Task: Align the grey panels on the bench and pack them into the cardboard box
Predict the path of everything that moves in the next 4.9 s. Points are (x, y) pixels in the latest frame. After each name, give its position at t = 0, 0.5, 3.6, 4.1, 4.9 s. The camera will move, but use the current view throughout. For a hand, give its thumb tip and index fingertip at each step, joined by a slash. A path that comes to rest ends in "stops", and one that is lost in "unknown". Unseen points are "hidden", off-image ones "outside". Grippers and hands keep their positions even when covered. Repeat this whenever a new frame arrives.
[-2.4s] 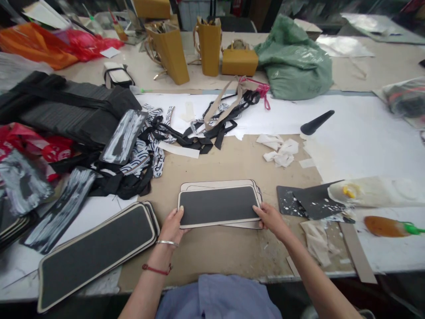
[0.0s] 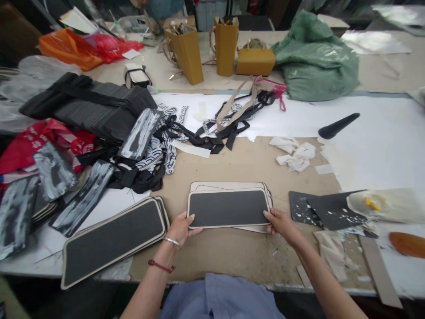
grey panel with cream border: (228, 208) (230, 207) (231, 207) (230, 206) (131, 236)
left hand: (197, 215)/(198, 212) (201, 202)/(197, 204) (195, 201)/(195, 209) (195, 201)/(193, 211) (55, 262)/(60, 274)
right hand: (262, 212)/(265, 218) (265, 213)/(266, 218) (267, 208)/(270, 217) (269, 208)/(267, 214) (173, 220)/(181, 220)

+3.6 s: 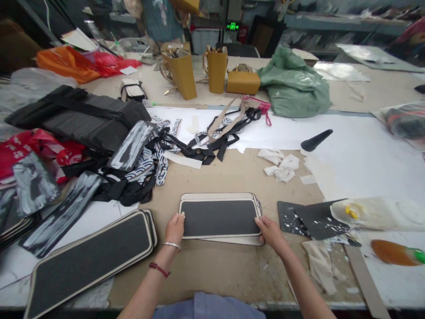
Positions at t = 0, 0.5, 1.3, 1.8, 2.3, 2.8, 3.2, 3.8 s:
grey panel with cream border: (220, 218) (219, 218) (111, 254) (81, 266) (87, 264) (102, 255) (92, 266) (198, 227)
left hand: (184, 213)/(184, 222) (184, 213)/(182, 223) (17, 289)/(22, 304) outside (9, 292)/(2, 314) (22, 291)/(22, 303) (14, 295)/(11, 308) (153, 226)/(153, 234)
right hand: (256, 219)/(259, 227) (257, 219)/(256, 225) (159, 234)/(168, 234) (131, 243)/(144, 247) (138, 239)/(148, 245) (147, 236)/(154, 240) (133, 238)/(149, 239) unknown

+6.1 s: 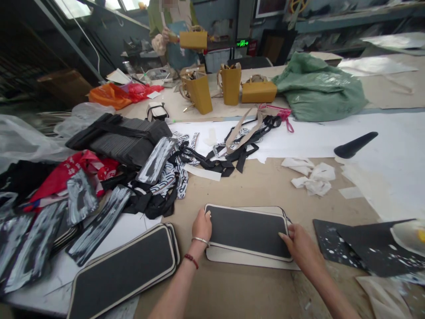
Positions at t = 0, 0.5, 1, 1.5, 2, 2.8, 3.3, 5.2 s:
grey panel with cream border: (248, 232) (247, 231) (246, 231) (242, 229) (242, 234) (217, 244) (120, 271) outside
left hand: (207, 213)/(209, 215) (207, 213)/(210, 216) (210, 209)/(212, 215) (209, 211)/(210, 218) (213, 219)/(213, 216) (175, 235)/(178, 231) (59, 288)/(71, 284) outside
right hand: (283, 233)/(288, 231) (282, 232)/(287, 230) (285, 228)/(287, 229) (213, 210)/(214, 212) (222, 217)/(224, 213) (255, 237)/(256, 242) (156, 245)/(166, 246) (121, 283)/(145, 280)

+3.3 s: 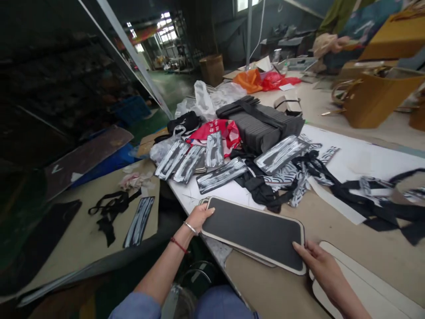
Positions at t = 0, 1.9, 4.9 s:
grey panel with cream border: (252, 234) (231, 243) (243, 241)
left hand: (218, 210)/(216, 210) (191, 236)/(194, 232) (194, 238)/(196, 228)
right hand: (293, 244)/(292, 248) (280, 256)/(289, 269) (285, 244)/(286, 243)

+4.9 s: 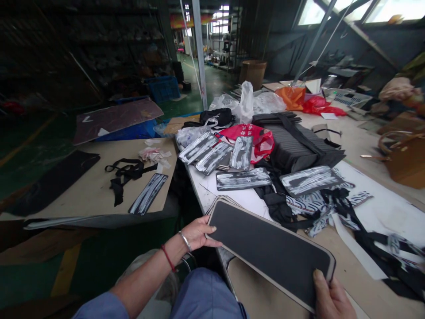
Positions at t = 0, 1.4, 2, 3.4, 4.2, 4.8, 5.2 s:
grey panel with cream border: (267, 251) (251, 241) (251, 237) outside outside outside outside
left hand: (220, 230)/(220, 221) (210, 207)/(211, 207) (211, 214)/(214, 211) outside outside outside outside
right hand: (313, 271)/(307, 270) (288, 255)/(294, 261) (289, 254)/(293, 269) unknown

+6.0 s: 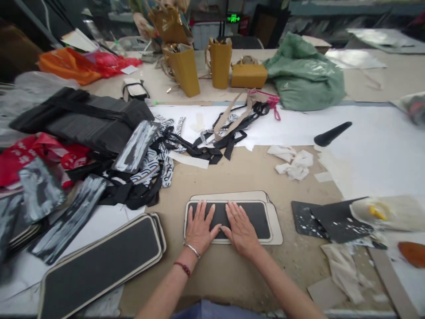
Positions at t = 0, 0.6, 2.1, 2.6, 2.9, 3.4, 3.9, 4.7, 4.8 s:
grey panel with cream border: (228, 222) (230, 221) (115, 256) (95, 262) stops
grey panel with glue-streaked back: (137, 146) (137, 146) (137, 146) (137, 147) (127, 140) (172, 188) (235, 224) stops
left hand: (218, 224)/(216, 206) (226, 235)/(225, 214) (10, 294)/(29, 288) unknown
right hand: (227, 225)/(228, 206) (265, 221)/(270, 218) (141, 227)/(150, 228) (126, 173)/(126, 171) (120, 160)/(121, 163) (129, 222)/(174, 208) (281, 234)/(287, 243) stops

